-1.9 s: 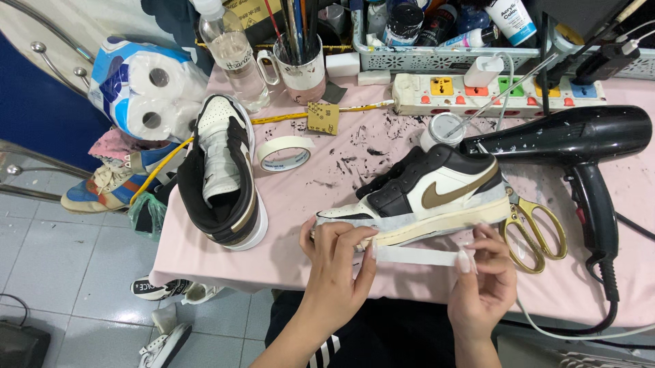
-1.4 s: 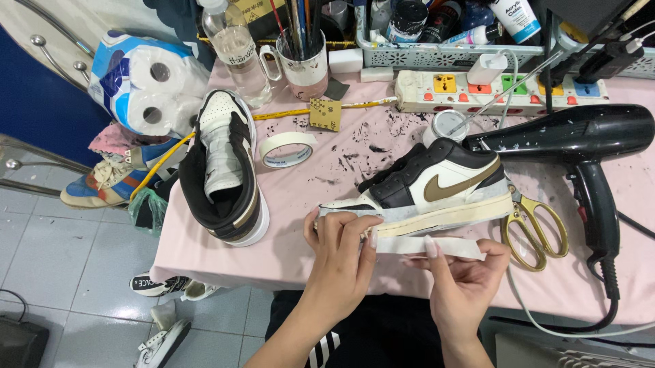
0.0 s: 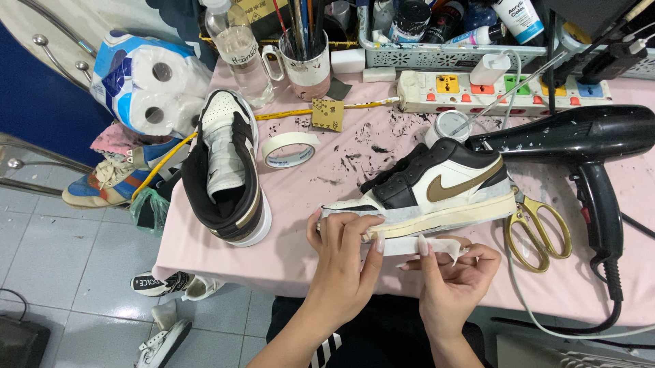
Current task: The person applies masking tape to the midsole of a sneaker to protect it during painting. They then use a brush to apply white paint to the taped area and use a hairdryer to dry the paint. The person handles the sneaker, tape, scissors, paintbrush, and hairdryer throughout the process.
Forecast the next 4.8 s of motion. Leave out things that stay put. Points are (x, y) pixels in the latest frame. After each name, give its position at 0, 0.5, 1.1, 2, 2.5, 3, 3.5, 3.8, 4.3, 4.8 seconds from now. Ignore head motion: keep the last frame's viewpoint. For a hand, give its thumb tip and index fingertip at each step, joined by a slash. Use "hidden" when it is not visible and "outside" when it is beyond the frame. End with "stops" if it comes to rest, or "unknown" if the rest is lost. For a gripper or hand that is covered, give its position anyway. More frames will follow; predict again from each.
left hand: (381, 245)/(377, 219) (385, 243)/(375, 219) (391, 244)/(377, 221) (400, 238)/(379, 212) (405, 234)/(379, 210) (406, 230)/(380, 205) (410, 233)/(379, 204) (415, 232)/(380, 200) stops
right hand: (427, 248)/(463, 250) (429, 243)/(459, 241) (449, 241)/(466, 239) (448, 240)/(454, 237) (445, 241)/(455, 239) (446, 244)/(458, 242) (444, 241)/(457, 238) (441, 240)/(457, 238) (443, 237)/(457, 234) (445, 233)/(464, 231)

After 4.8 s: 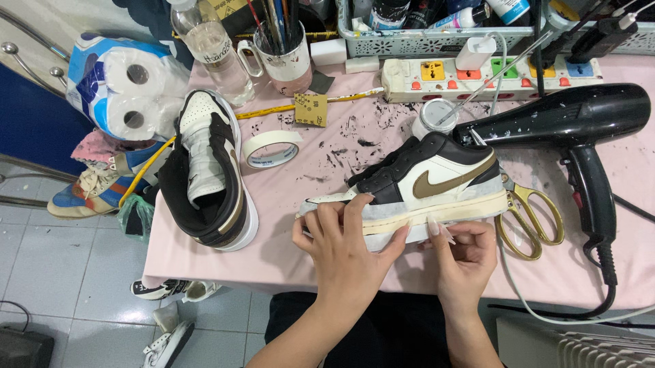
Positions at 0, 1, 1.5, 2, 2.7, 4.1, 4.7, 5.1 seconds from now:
low-top sneaker with taped cream midsole: (416, 188) (410, 184) (411, 179) stops
strip of white masking tape: (410, 233) (407, 229) (408, 220) (408, 218) (410, 227) (418, 223) stops
left hand: (405, 232)/(363, 196) (403, 226)/(359, 191) (403, 217)/(361, 182) (397, 212)/(358, 179) (399, 218)/(363, 185) (414, 218)/(363, 179) (413, 216)/(365, 178) (423, 215)/(368, 173)
right hand: (435, 229)/(454, 226) (424, 223)/(462, 215) (420, 216)/(457, 215) (423, 231)/(435, 215) (451, 232)/(445, 223) (451, 235)/(444, 225) (450, 233)/(444, 226) (446, 233)/(446, 225)

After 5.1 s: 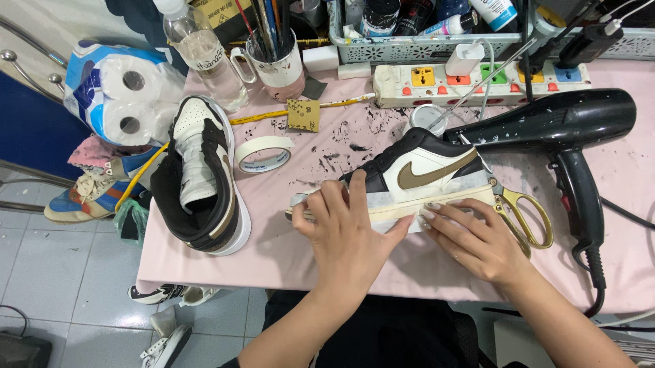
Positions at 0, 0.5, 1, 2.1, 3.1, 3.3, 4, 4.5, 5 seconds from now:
left hand: (411, 218)/(356, 177) (392, 227)/(363, 178) (388, 228)/(367, 185) (390, 238)/(371, 195) (389, 222)/(367, 191) (391, 222)/(367, 191) (399, 218)/(367, 180) (402, 220)/(372, 177) (405, 221)/(374, 176)
right hand: (436, 236)/(435, 228) (428, 226)/(429, 213) (420, 236)/(434, 212) (432, 231)/(436, 221) (430, 227)/(445, 218) (431, 227)/(446, 217) (431, 232)/(445, 221) (431, 230)/(447, 218) (432, 233)/(441, 213)

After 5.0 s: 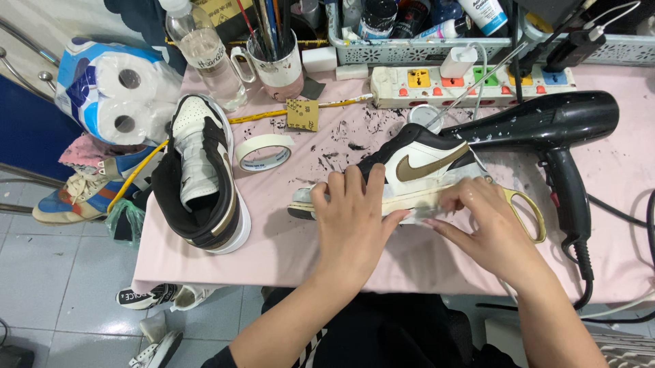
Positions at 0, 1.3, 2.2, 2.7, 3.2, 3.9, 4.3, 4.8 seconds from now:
low-top sneaker with taped cream midsole: (398, 177) (389, 179) (394, 194) (390, 206) (378, 187) (384, 181) (378, 168) (387, 164)
strip of white masking tape: (411, 217) (378, 210) hidden hidden hidden hidden hidden hidden
left hand: (406, 215)/(377, 170) (356, 228)/(363, 214) (360, 241)/(370, 234) (371, 250)/(363, 228) (382, 222)/(301, 177) (342, 210)/(280, 146) (293, 170)/(278, 141) (283, 153)/(316, 131)
right hand: (432, 227)/(441, 206) (401, 221)/(417, 198) (426, 240)/(462, 186) (424, 246)/(461, 175) (407, 237)/(481, 179) (400, 237)/(486, 180) (468, 215)/(511, 163) (488, 226)/(494, 166)

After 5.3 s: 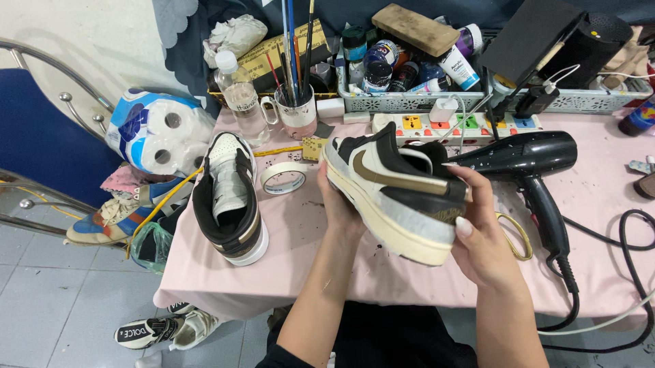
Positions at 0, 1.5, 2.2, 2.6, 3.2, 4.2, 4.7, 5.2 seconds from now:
low-top sneaker with taped cream midsole: (391, 189) (362, 177) (358, 202) (384, 203) (406, 212) (371, 221) (382, 191) (385, 191)
clear-handled paintbrush: (463, 121) (463, 121) (463, 121) (463, 121) (463, 121) (463, 121) (449, 107) (454, 113)
left hand: (322, 161)/(355, 148) (332, 199)/(362, 176) (328, 209)/(365, 182) (339, 241)/(371, 203) (374, 257)/(365, 174) (333, 160)/(340, 152) (352, 142)/(340, 137) (356, 147)/(341, 143)
right hand: (459, 226)/(454, 170) (371, 285)/(388, 254) (403, 239)/(410, 207) (438, 209)/(445, 179) (414, 259)/(469, 176) (441, 158)/(452, 146) (440, 117)/(439, 125) (447, 129)/(453, 133)

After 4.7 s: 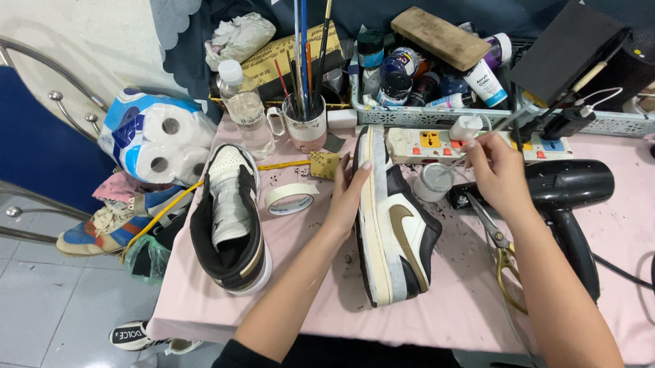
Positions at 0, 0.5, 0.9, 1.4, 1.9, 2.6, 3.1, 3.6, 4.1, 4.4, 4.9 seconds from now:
clear-handled paintbrush: (481, 145) (487, 153) (485, 167) (515, 174) (479, 248) (431, 254) (423, 215) (439, 326) (446, 334) (434, 256) (424, 344)
left hand: (365, 167)/(350, 156) (368, 173)/(351, 163) (368, 174)/(353, 162) (372, 226)/(349, 161) (362, 175)/(350, 159) stops
right hand: (463, 145)/(462, 152) (471, 159)/(477, 164) (459, 173)/(465, 176) (532, 167)/(526, 181) (467, 240)/(472, 246) (422, 245)/(428, 248) (419, 221)/(420, 224) (434, 312)/(442, 307) (426, 312)/(436, 315) (423, 249)/(427, 252) (440, 330)/(449, 333)

